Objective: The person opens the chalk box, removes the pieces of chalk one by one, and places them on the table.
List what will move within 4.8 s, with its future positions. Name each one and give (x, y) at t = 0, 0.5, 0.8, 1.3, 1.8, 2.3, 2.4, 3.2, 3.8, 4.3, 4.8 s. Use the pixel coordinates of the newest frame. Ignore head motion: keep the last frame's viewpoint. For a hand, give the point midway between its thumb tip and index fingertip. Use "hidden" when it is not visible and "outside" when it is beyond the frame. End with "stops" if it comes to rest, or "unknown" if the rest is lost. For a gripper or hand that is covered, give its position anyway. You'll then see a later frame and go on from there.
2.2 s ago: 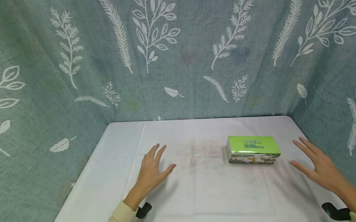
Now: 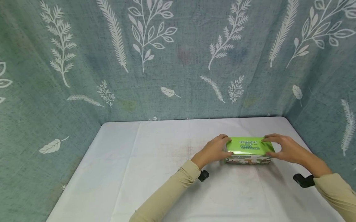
left hand: (225, 146) (225, 151) (226, 152) (227, 153) (226, 151) (227, 148) (228, 145) (230, 143) (230, 140) (224, 142) (227, 147)
right hand: (256, 148) (253, 148) (254, 148) (256, 146) (256, 146) (257, 144) (258, 143) (260, 142) (253, 138) (271, 135) (273, 140)

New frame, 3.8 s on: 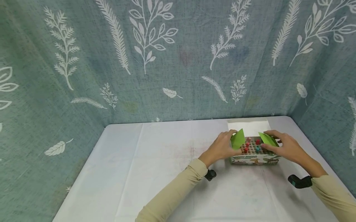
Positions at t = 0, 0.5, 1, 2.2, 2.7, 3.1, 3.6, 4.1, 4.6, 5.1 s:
yellow chalk stick: hidden (239, 150) (239, 150) hidden hidden hidden hidden (238, 145) (232, 140) (220, 136)
left hand: (233, 140) (227, 142) (230, 148) (233, 149) (231, 151) (233, 149) (237, 143) (235, 141) (222, 137) (208, 136)
right hand: (256, 138) (275, 135) (277, 140) (256, 144) stops

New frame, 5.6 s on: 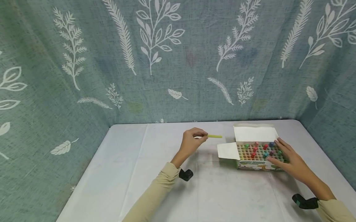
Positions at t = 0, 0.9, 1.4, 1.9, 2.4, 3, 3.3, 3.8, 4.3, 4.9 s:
yellow chalk stick: (214, 136) (198, 136) (190, 138) (185, 140) (182, 141) stops
left hand: (201, 136) (185, 135) (178, 136) (173, 138) (171, 139) (170, 139) (170, 139) (172, 135) (185, 130) (202, 127)

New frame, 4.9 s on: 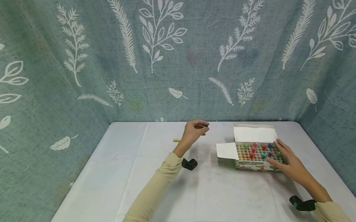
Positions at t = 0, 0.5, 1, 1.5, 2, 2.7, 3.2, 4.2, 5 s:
green chalk stick: (246, 147) (246, 147) (246, 147) (246, 147) (246, 146) (247, 146) (247, 145) (247, 141) (239, 140)
left hand: (202, 126) (216, 129) (230, 138) (239, 143) (241, 147) (241, 146) (242, 146) (244, 137) (229, 133)

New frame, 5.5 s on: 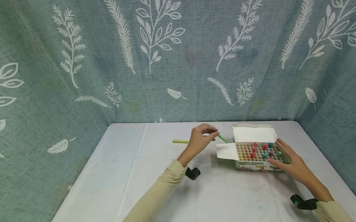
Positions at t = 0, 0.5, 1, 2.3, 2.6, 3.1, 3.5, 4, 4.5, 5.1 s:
green chalk stick: (222, 138) (206, 137) (197, 140) (181, 147) stops
left hand: (211, 132) (195, 133) (185, 136) (169, 142) (168, 144) (167, 144) (167, 145) (168, 145) (177, 141) (206, 139)

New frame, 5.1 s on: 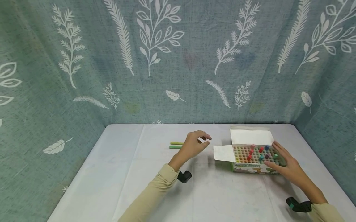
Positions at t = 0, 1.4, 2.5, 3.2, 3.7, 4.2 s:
red chalk stick: (249, 158) (249, 158) (248, 158) (249, 157) (246, 152) (240, 149)
left hand: (203, 141) (243, 153) (243, 157) (247, 151) (239, 145) (227, 144)

